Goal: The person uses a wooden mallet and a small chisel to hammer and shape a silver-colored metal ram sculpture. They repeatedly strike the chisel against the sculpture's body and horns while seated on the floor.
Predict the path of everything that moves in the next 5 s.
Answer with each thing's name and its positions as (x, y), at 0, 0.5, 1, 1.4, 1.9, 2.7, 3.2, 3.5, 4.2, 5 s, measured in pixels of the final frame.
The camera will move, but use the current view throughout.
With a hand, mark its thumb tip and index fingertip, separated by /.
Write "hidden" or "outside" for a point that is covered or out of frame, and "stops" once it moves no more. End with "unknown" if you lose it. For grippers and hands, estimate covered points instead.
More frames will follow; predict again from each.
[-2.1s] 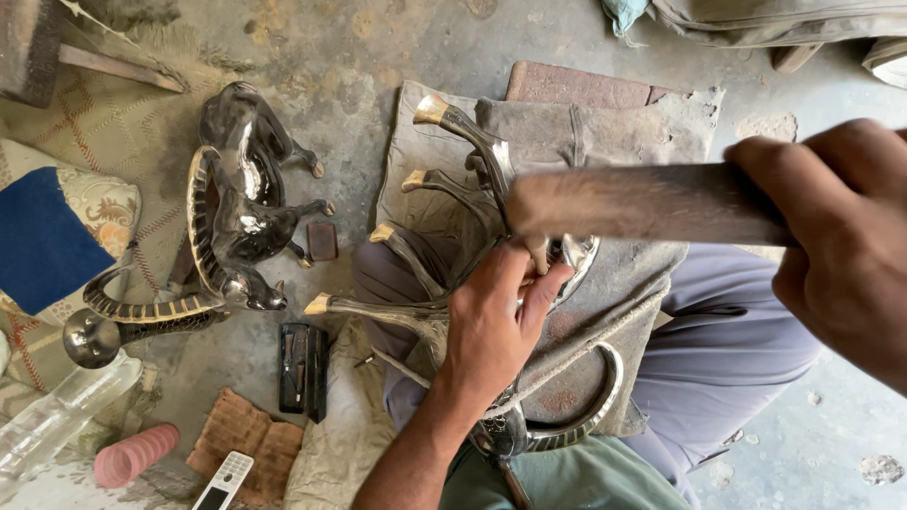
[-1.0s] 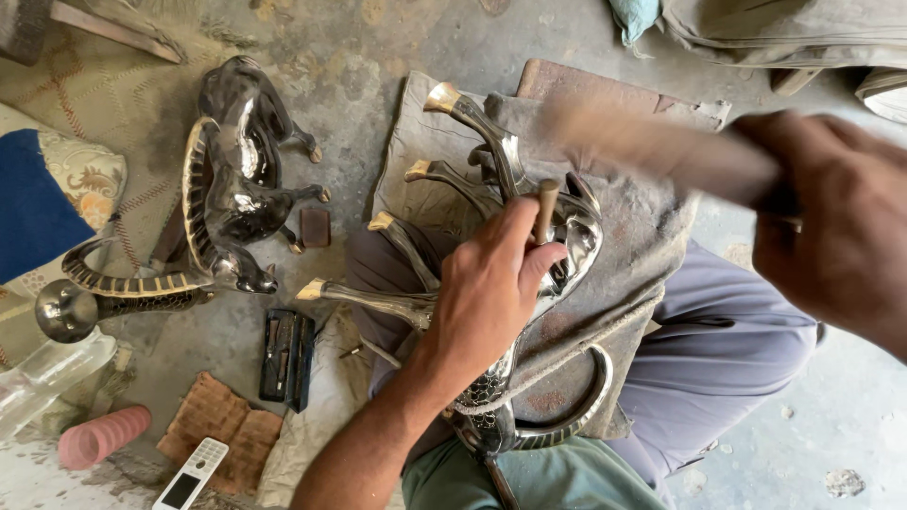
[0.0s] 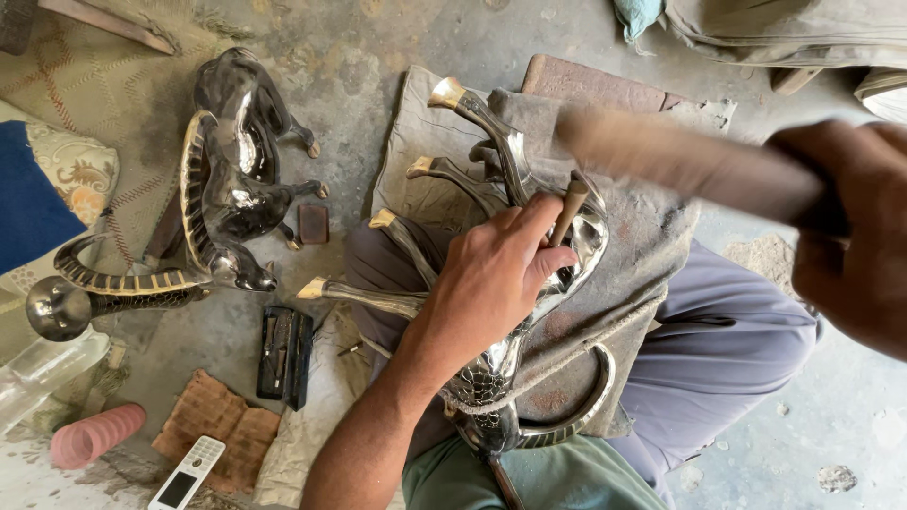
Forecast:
flat wooden mallet: (730, 173) (753, 122) (728, 193) (703, 291) (766, 324) (648, 246) (603, 305) (711, 311) (690, 372) (736, 362)
small chisel: (563, 222) (547, 203) (511, 214) (584, 272) (578, 283) (496, 289) (426, 309) (388, 321) (561, 290) (591, 300)
left hand: (574, 258)/(562, 215) (568, 228)/(544, 202) (541, 242)/(514, 226) (553, 267)/(599, 254) (549, 296)/(583, 271) (521, 300)/(500, 290) (481, 310)/(481, 302) (425, 325)/(403, 311) (584, 311)/(563, 278) (589, 324)/(599, 281)
right hand: (812, 216)/(782, 146) (815, 174)/(783, 109) (797, 226)/(775, 163) (712, 315)/(731, 273) (710, 348)/(765, 325) (712, 256)/(674, 182) (688, 307)/(673, 262) (678, 348)/(710, 337) (661, 387)/(682, 375) (729, 392)/(781, 357)

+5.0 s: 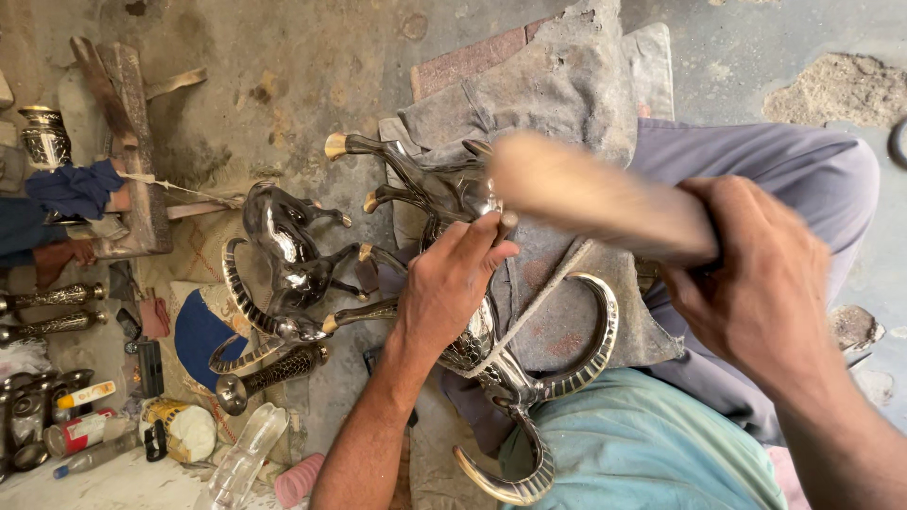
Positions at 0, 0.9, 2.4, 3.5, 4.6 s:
flat wooden mallet: (659, 222) (690, 240) (675, 327) (650, 159) (488, 234)
small chisel: (502, 231) (526, 232) (561, 258) (420, 239) (440, 307)
left hand: (514, 252)/(499, 212) (527, 259)/(526, 217) (532, 264)/(533, 257) (441, 249)/(423, 227) (456, 282)/(444, 281)
right hand: (672, 255)/(697, 194) (668, 274)/(712, 240) (659, 375)/(692, 348) (662, 219)/(680, 155) (547, 219)/(481, 177)

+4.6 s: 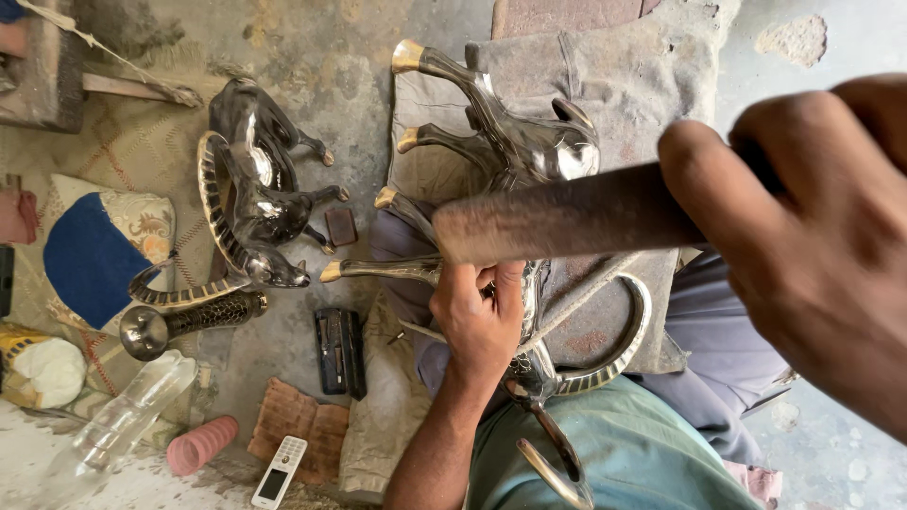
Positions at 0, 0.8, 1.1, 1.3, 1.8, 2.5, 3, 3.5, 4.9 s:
flat wooden mallet: (645, 207) (799, 255) (753, 309) (762, 316) (705, 300) (716, 265) (696, 244) (720, 208) (721, 292)
small chisel: (486, 278) (612, 180) (634, 202) (639, 234) (632, 221) (590, 165) (532, 200) (534, 220) (614, 221)
left hand: (515, 254)/(494, 250) (605, 216)/(632, 162) (598, 207)/(644, 186) (618, 216)/(637, 223) (609, 217)/(625, 205) (575, 203)/(580, 166) (558, 219)/(536, 188) (563, 226)/(541, 196) (591, 240)/(620, 206)
right hand: (727, 206)/(681, 138) (741, 300)/(774, 283) (702, 349)/(753, 319) (685, 339)/(738, 324) (663, 330)/(721, 297) (695, 307)/(738, 258) (697, 262)/(713, 214) (784, 232)/(785, 153) (701, 323)/(734, 272)

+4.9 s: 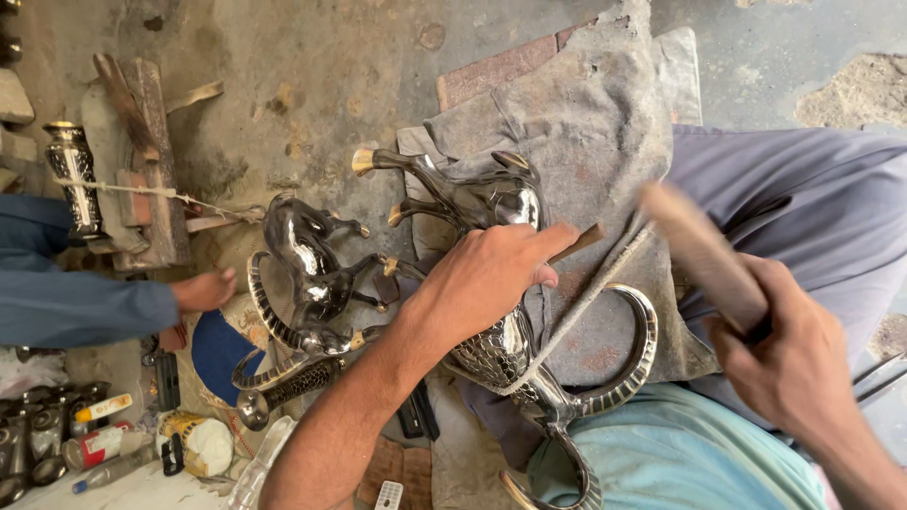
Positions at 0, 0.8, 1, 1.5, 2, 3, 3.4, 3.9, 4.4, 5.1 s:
flat wooden mallet: (726, 283) (738, 315) (751, 308) (722, 281) (703, 224) (632, 207) (671, 194) (634, 212) (720, 237) (728, 337)
small chisel: (570, 246) (562, 243) (571, 249) (584, 259) (543, 231) (463, 261) (480, 268) (486, 266) (546, 242) (592, 277)
left hand: (554, 269)/(571, 231) (561, 271)/(570, 220) (556, 273)/(576, 230) (554, 268)/(578, 246) (536, 257)/(539, 224) (493, 267)/(475, 263) (506, 264)/(484, 263) (515, 267)/(495, 257) (553, 269)/(543, 234) (567, 275)/(582, 268)
right hand: (713, 320)/(734, 259) (724, 358)/(752, 301) (729, 351)/(768, 296) (696, 326)/(729, 269) (722, 245)/(722, 192) (691, 215)/(647, 155) (674, 218)/(648, 152) (692, 223)/(662, 157) (753, 265)/(736, 201) (706, 372)/(742, 328)

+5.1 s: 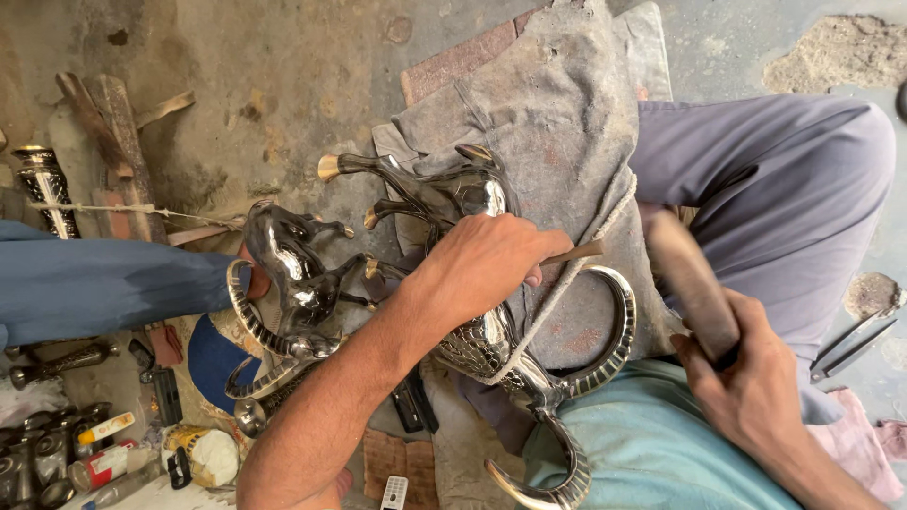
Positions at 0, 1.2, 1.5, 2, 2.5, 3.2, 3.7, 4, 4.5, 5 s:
flat wooden mallet: (704, 305) (700, 255) (679, 267) (642, 190) (489, 159) (620, 158) (658, 261) (631, 259) (701, 200) (571, 149)
small chisel: (564, 256) (553, 237) (519, 233) (434, 246) (431, 261) (471, 235) (538, 238) (504, 231) (531, 223) (449, 235)
left hand: (539, 257)/(554, 249) (529, 252)/(550, 221) (507, 254)/(522, 214) (465, 247)/(444, 246) (463, 253)/(442, 261) (492, 245)/(470, 219) (512, 247)/(539, 231) (514, 256)/(514, 191) (499, 235)/(531, 205) (473, 246)/(448, 233)
right hand: (685, 340)/(718, 295) (673, 305)/(706, 252) (695, 291)/(694, 239) (680, 206)/(657, 146) (564, 147)/(504, 103) (676, 181)/(635, 113) (660, 285)/(673, 233) (636, 280)/(638, 229) (663, 248)/(702, 201) (638, 154)/(597, 91)

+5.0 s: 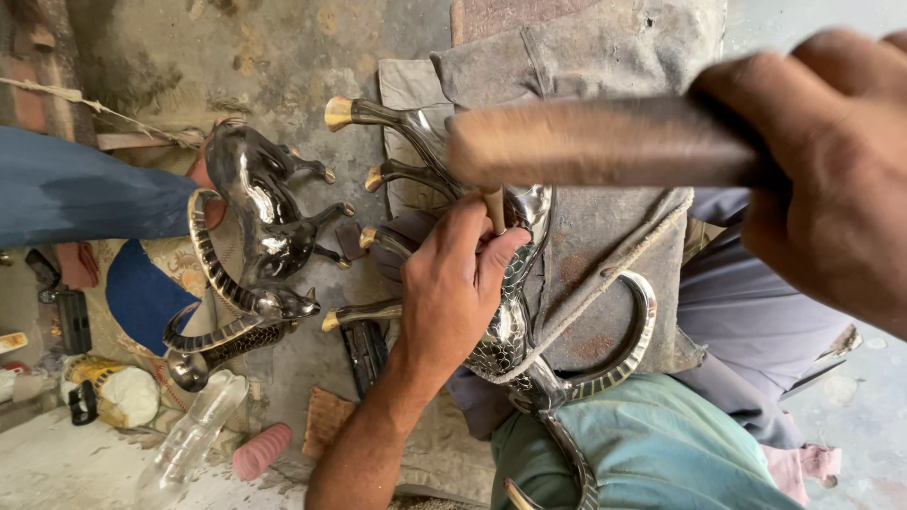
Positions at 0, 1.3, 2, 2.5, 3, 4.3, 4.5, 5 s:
flat wooden mallet: (666, 143) (703, 175) (623, 77) (579, 202) (511, 171) (810, 215) (804, 221) (763, 261)
small chisel: (496, 213) (546, 196) (480, 210) (465, 278) (459, 270) (362, 324) (369, 306) (456, 162)
left hand: (524, 231)/(493, 210) (545, 236)/(538, 187) (506, 229)/(472, 193) (489, 260)/(466, 252) (494, 251)/(467, 259) (388, 322)/(359, 304) (411, 311)/(373, 282) (495, 190)/(466, 142)
right hand: (744, 166)/(727, 80) (755, 206)/(733, 154) (699, 126)/(651, 38) (641, 191)/(591, 139) (610, 183)/(540, 110) (749, 234)/(810, 201) (749, 240)/(806, 207) (721, 288)/(762, 238)

